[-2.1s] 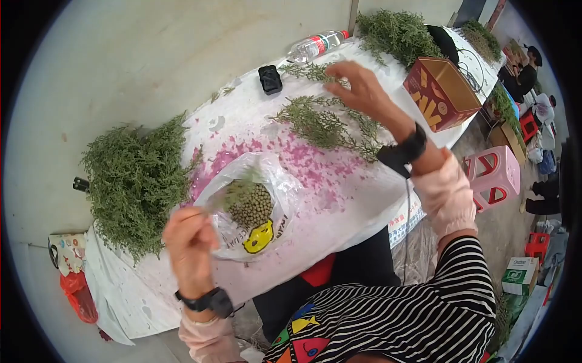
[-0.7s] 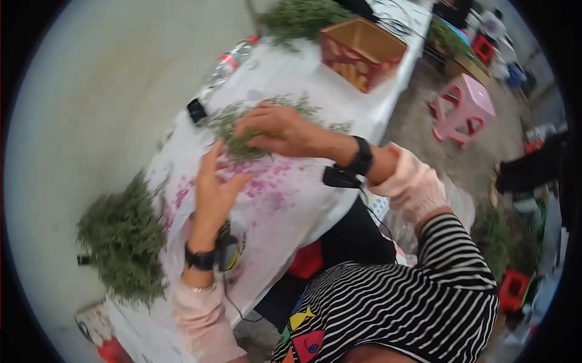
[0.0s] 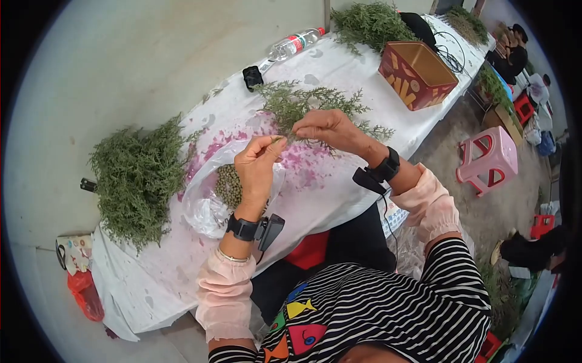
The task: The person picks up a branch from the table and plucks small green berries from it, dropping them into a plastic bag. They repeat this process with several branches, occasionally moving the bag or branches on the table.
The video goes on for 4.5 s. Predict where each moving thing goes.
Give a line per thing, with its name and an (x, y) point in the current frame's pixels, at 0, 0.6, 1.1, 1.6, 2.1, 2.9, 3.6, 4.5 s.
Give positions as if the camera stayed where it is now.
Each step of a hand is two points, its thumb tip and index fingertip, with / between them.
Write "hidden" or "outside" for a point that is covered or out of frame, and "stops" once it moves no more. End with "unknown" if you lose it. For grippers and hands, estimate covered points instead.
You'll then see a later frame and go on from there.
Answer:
thin cypress sprig with berries: (286, 136) (290, 141) (269, 134) (260, 166) (244, 175) (242, 172) (247, 181) (254, 183)
left hand: (282, 143)/(281, 139) (279, 150)/(278, 147) (244, 149)/(244, 143) (226, 162)/(231, 154) (230, 169)/(229, 156) (224, 175)/(217, 162) (221, 173)/(223, 167) (236, 191)/(233, 185)
right hand: (301, 139)/(296, 132) (304, 154)/(302, 150) (315, 148)/(312, 147) (305, 116)/(297, 108) (231, 166)/(228, 156) (230, 158)/(228, 161) (231, 168)/(231, 174) (231, 168)/(231, 169)

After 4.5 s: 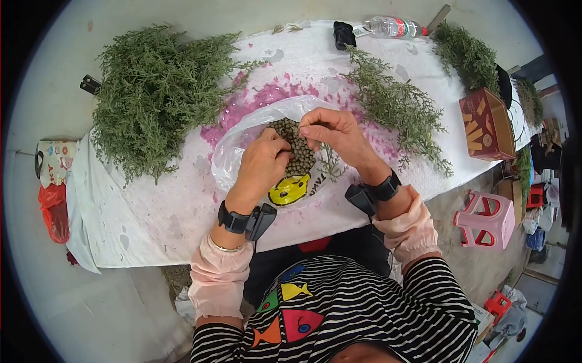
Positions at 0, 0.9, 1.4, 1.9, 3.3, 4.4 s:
thin cypress sprig with berries: (328, 162) (321, 168) (321, 170) stops
left hand: (289, 155)/(287, 147) (279, 133)/(286, 128) stops

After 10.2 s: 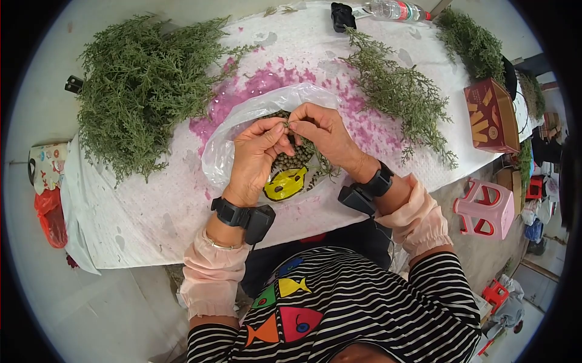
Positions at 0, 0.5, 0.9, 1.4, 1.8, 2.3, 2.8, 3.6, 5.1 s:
leafy green cypress branch: (366, 50) (366, 50) (366, 50) (366, 50) (366, 50) (366, 50) (373, 56) (395, 80) (311, 156)
thin cypress sprig with berries: (322, 162) (321, 164) (320, 167) (326, 149) (343, 150) hidden hidden hidden hidden
left hand: (278, 126)/(284, 121) (279, 127)/(284, 123) (281, 128)/(285, 122) (283, 127)/(284, 112) (344, 151)/(333, 121) (70, 68)/(80, 60) (311, 136)/(317, 123) (293, 132)/(313, 125) (277, 124)/(276, 115)
right hand: (294, 125)/(292, 127) (294, 126)/(293, 128) (294, 127)/(292, 129) (312, 108)/(306, 107) (346, 103)/(337, 96) (474, 88)/(475, 71) (354, 29)/(363, 4) (447, 106)/(422, 78) (300, 119)/(297, 114)

